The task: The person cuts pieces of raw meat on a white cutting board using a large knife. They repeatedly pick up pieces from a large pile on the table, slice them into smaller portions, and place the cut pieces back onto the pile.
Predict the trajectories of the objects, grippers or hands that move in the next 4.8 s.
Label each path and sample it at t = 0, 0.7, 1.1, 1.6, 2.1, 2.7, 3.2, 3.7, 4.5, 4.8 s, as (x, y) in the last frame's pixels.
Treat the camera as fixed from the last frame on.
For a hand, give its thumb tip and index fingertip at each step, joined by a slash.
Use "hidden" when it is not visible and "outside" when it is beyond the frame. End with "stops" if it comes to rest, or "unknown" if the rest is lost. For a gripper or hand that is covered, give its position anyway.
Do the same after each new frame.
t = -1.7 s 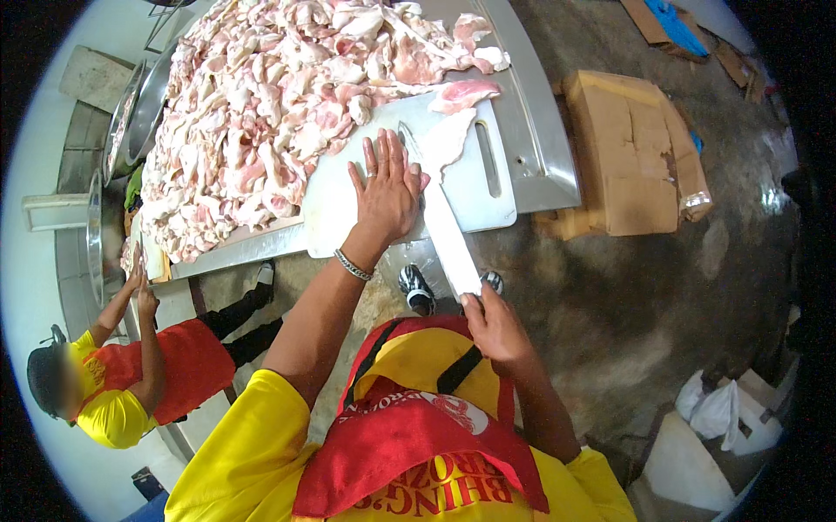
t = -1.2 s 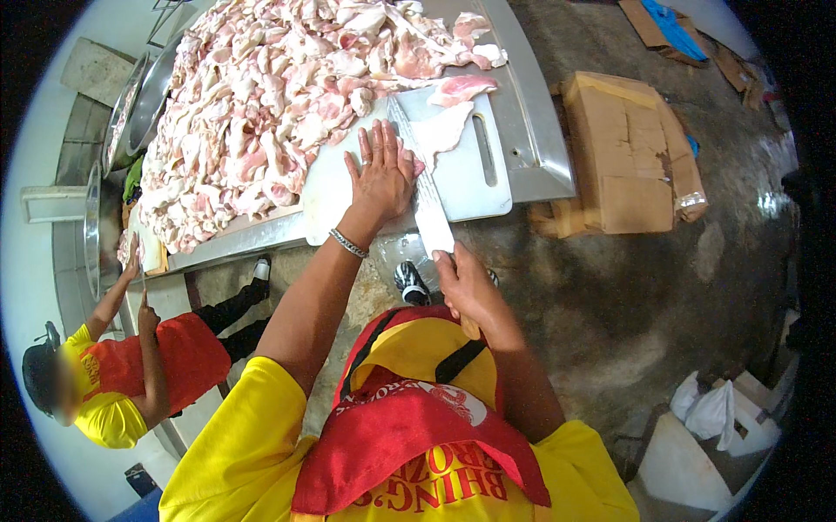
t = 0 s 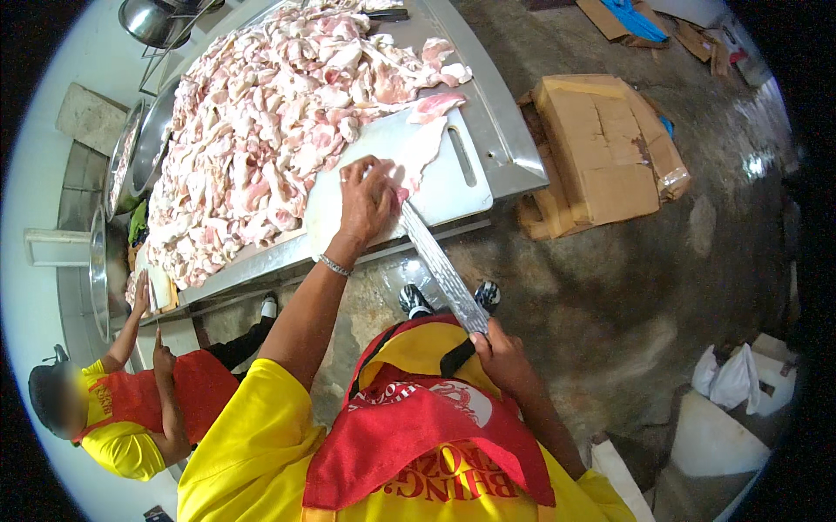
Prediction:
large knife: (447, 277) (450, 279) (452, 245) (423, 222) (428, 231) (420, 214) (429, 238) (447, 265) (463, 272) (445, 252)
pink meat piece with fat: (400, 193) (391, 179) (388, 183) (390, 186) (408, 189) (404, 191) (402, 192) (391, 191) (380, 194) (376, 195)
left hand: (388, 183)/(384, 160) (389, 200)/(383, 191) (379, 195)/(370, 190) (388, 173)/(380, 176) (400, 175)/(379, 145) unknown
right hand: (474, 335)/(484, 328) (490, 361)/(502, 359) (478, 318)/(480, 323) (437, 281)/(439, 276) (448, 287)/(447, 292) (437, 259)/(441, 269) (450, 284)/(453, 289) (477, 319)/(479, 319) (505, 346)/(501, 341) (480, 318)/(480, 317)

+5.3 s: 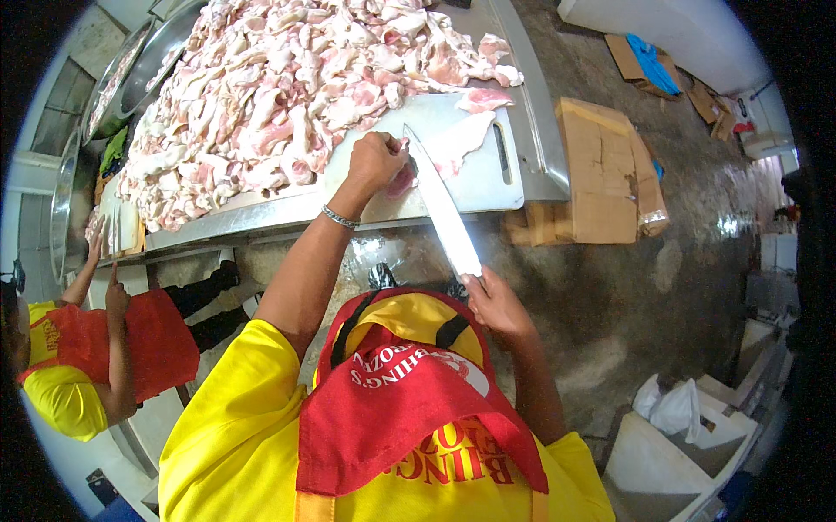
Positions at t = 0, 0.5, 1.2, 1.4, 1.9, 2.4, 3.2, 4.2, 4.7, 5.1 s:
large knife: (445, 219) (457, 249) (472, 246) (472, 233) (452, 208) (457, 217) (455, 172) (510, 240) (503, 226) (496, 239)
pink meat piece with fat: (402, 172) (400, 172) (402, 169) (403, 169) (405, 173) (398, 174) (410, 179) (365, 171) (249, 93) hidden
left hand: (405, 152)/(395, 154) (385, 154)/(377, 154) (392, 186)/(384, 161) (389, 170)/(381, 150) (404, 195)/(403, 178) (395, 224)/(400, 203) (416, 164)/(399, 153) (363, 157)/(369, 164) (226, 71)/(235, 68) (124, 64)/(131, 66)
right hand: (466, 281)/(469, 290) (490, 315)/(487, 314) (505, 312)/(503, 318) (502, 303)/(501, 308) (484, 264)/(493, 266) (491, 277)/(503, 284) (485, 230)/(497, 236) (548, 304)/(553, 303) (535, 290)/(543, 282) (509, 306)/(515, 308)

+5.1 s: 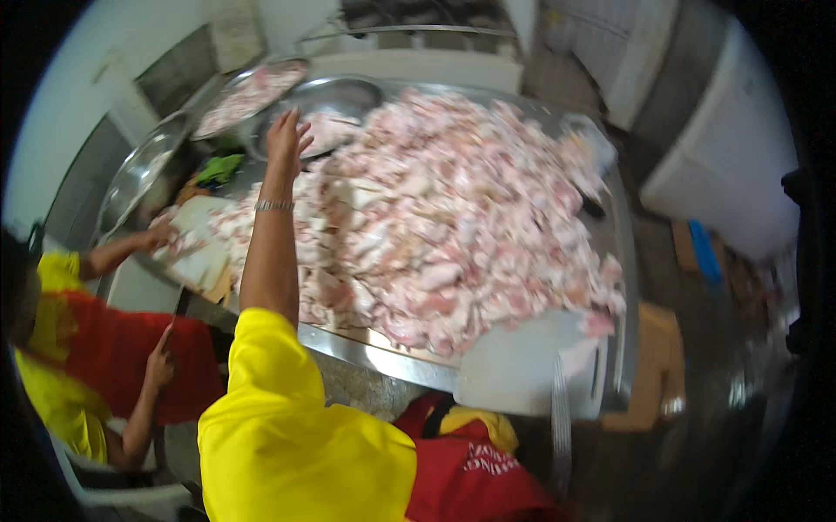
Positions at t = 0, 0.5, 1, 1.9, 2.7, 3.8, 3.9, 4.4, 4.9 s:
large knife: (562, 431) (610, 417) (609, 424) (603, 414) (602, 442) (608, 419) (610, 426) stops
white fat piece: (577, 355) (577, 355) (580, 361) (375, 107) hidden hidden hidden hidden hidden
flat pink meat piece: (596, 322) (596, 322) (596, 322) (596, 322) (599, 321) (573, 339) (569, 374) (559, 372) (561, 372)
left hand: (293, 108)/(294, 112) (553, 356)/(553, 334) (575, 365)/(572, 358) (356, 145)/(361, 147) (583, 330)/(584, 320) (538, 355)/(555, 339) (524, 373)/(544, 362) (564, 350)/(559, 339) (583, 333)/(582, 331)
right hand: (557, 483)/(557, 484) (582, 472)/(576, 477) (580, 476)/(577, 476) (574, 469)/(572, 468) (563, 492)/(556, 493) (579, 474)/(570, 480) (577, 479)/(569, 485) (577, 482)/(570, 488) (578, 481)/(572, 481)

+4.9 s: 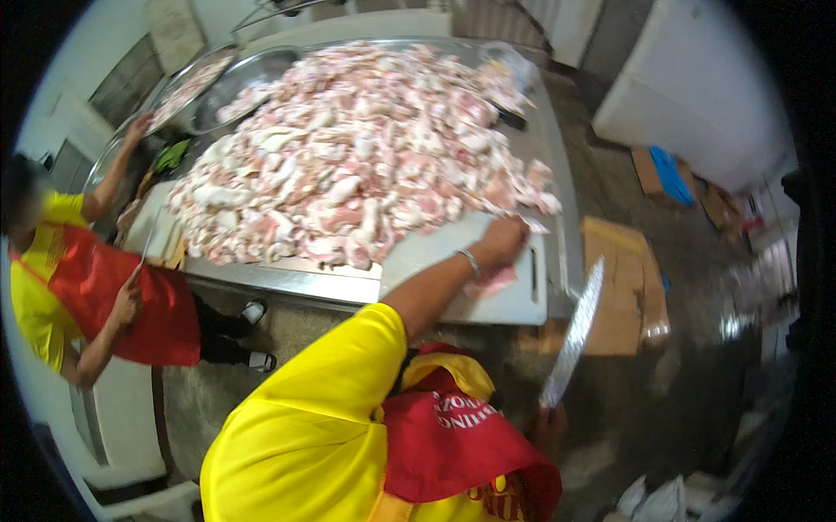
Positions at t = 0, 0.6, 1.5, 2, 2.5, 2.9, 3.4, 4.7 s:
large knife: (572, 342) (540, 295) (558, 268) (562, 268) (567, 266) (566, 266) (557, 263) (585, 361)
small pink meat scrap: (525, 238) (444, 235) (361, 218) (368, 245) (339, 243) (244, 71) hidden hidden
left hand: (521, 241)/(521, 240) (455, 236)/(455, 240) (377, 230)/(383, 229) (381, 253)/(388, 254) (357, 256)/(366, 250) (250, 93)/(252, 87) (424, 486)/(482, 466) (506, 267)/(510, 255)
right hand: (544, 402)/(540, 405) (529, 357)/(525, 364) (546, 306)/(544, 311) (550, 304)/(548, 308) (553, 307)/(549, 312) (550, 308)/(547, 314) (537, 306)/(534, 313) (554, 411)/(547, 415)

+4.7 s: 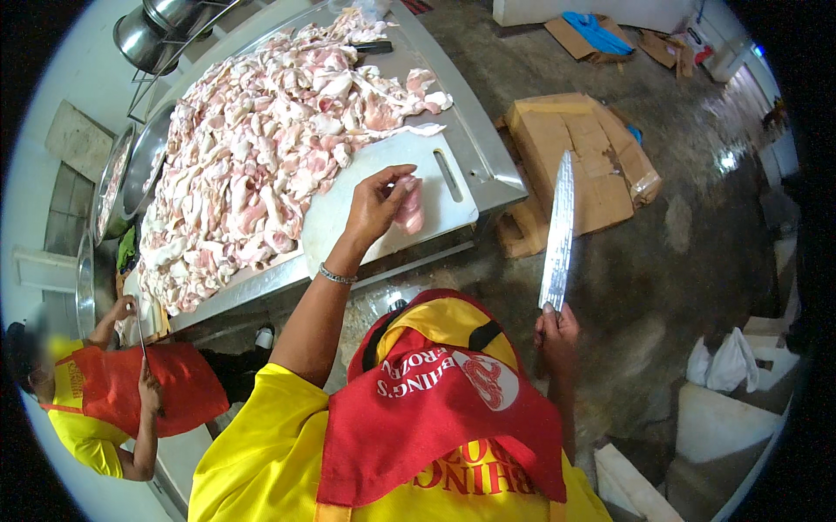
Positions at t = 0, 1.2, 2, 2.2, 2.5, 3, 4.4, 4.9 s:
large knife: (558, 241) (537, 261) (468, 233) (443, 237) (424, 232) (413, 223) (422, 263) (407, 239)
flat pink meat piece: (409, 205) (379, 209) (394, 204) (395, 204) (383, 206) (391, 208) (401, 210) (397, 214)
left hand: (410, 182)/(412, 169) (392, 194)/(397, 186) (385, 225)/(360, 203) (402, 232)/(391, 206) (369, 199)/(343, 173) (394, 202)/(375, 172) (386, 195)/(362, 171) (382, 200)/(360, 175)
right hand: (547, 307)/(542, 314) (528, 333)/(529, 340) (493, 303)/(495, 274) (473, 298)/(474, 264) (452, 292)/(452, 262) (438, 280)/(440, 255) (464, 327)/(460, 298) (443, 301)/(439, 272)

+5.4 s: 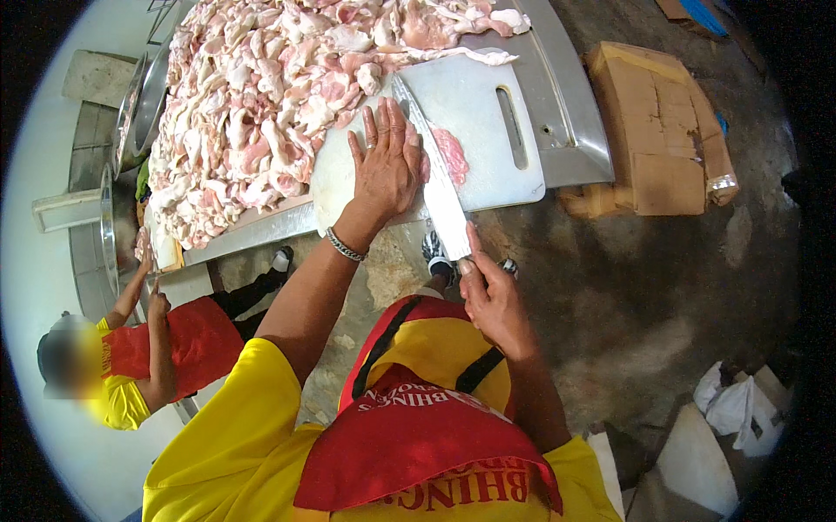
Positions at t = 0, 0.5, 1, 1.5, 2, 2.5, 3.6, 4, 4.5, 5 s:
large knife: (440, 193) (438, 192) (437, 199) (451, 226) (464, 256) (468, 288) (440, 206) (437, 210) (460, 261) (580, 251)
flat pink meat piece: (431, 159) (428, 156) (425, 156) (428, 160) (427, 157) (420, 158) (401, 168) (396, 174) (397, 165) (394, 157)
left hand: (418, 145)/(391, 105) (412, 145)/(383, 106) (409, 144)/(386, 110) (406, 137)/(379, 103) (397, 138)/(369, 103) (395, 160)/(410, 131) (398, 164)/(397, 155) (398, 160)/(394, 157) (386, 148)/(382, 130) (409, 136)/(402, 132)
right hand: (466, 273)/(466, 246) (464, 272)/(468, 231) (466, 279)/(467, 239) (484, 301)/(488, 259) (502, 345)/(507, 306) (511, 382)/(513, 343) (466, 296)/(470, 264) (463, 300)/(459, 302) (493, 352)/(491, 334) (570, 352)/(590, 320)

